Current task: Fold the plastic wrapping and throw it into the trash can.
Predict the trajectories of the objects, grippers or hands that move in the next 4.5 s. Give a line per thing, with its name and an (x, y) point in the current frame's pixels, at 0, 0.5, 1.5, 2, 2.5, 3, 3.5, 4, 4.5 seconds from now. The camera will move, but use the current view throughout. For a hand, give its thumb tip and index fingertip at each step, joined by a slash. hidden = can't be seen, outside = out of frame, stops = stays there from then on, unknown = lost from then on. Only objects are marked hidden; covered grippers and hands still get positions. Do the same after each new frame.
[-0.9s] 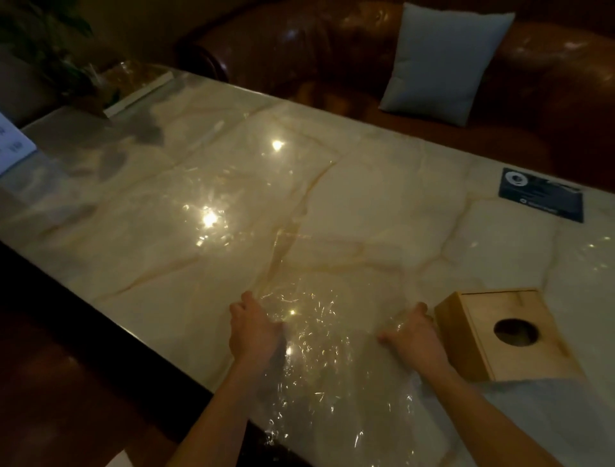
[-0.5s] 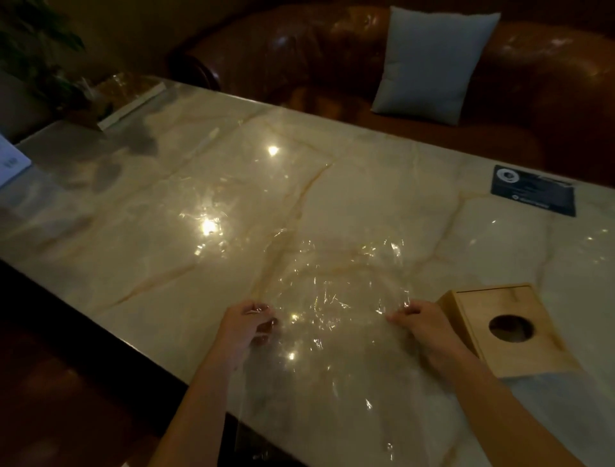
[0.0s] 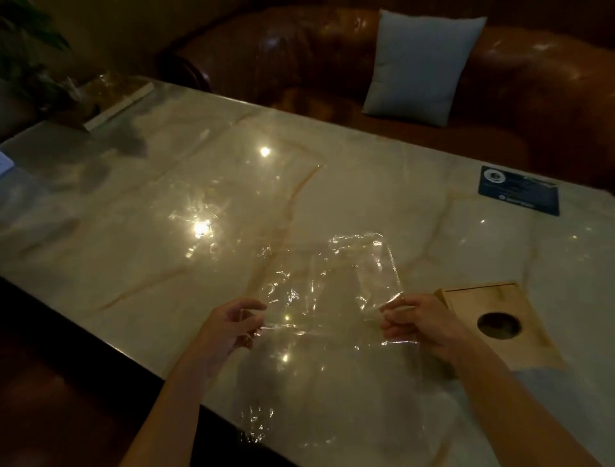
clear plastic wrapping: (329, 332) (326, 309) (346, 305) (313, 337) (364, 280) (362, 285) (370, 287) (369, 332) (393, 350)
left hand: (262, 319)/(266, 309) (252, 305)/(259, 303) (280, 298)/(276, 262) (309, 260)/(348, 250) (284, 244)/(309, 230) (317, 283)/(324, 276) (322, 280)/(328, 278) (312, 281)/(328, 278) (309, 283)/(323, 281)
right hand: (382, 318)/(380, 314) (395, 301)/(391, 302) (414, 293)/(413, 265) (386, 289)/(377, 247) (418, 275)/(416, 269) (411, 285)/(409, 283) (421, 287)/(421, 289) (436, 303)/(431, 294) (433, 307)/(432, 277)

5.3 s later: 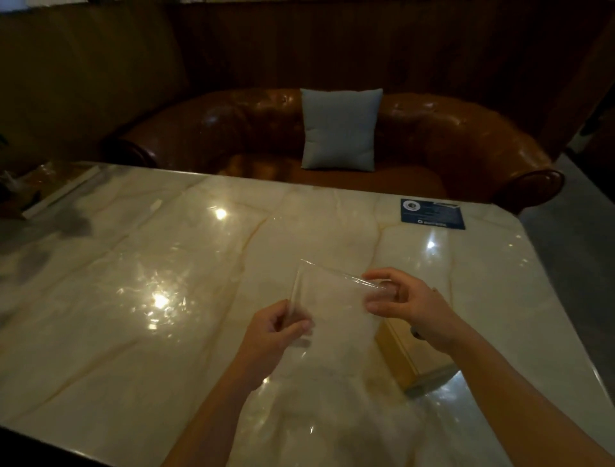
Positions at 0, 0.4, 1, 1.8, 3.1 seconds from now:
clear plastic wrapping: (336, 323) (345, 321) (417, 322) outside (531, 437)
left hand: (309, 327)/(310, 323) (331, 320)/(328, 311) (387, 315)/(374, 302) outside (532, 455)/(521, 434)
right hand: (366, 307)/(361, 278) (378, 314)/(382, 307) (456, 316)/(461, 311) outside (543, 466)/(551, 461)

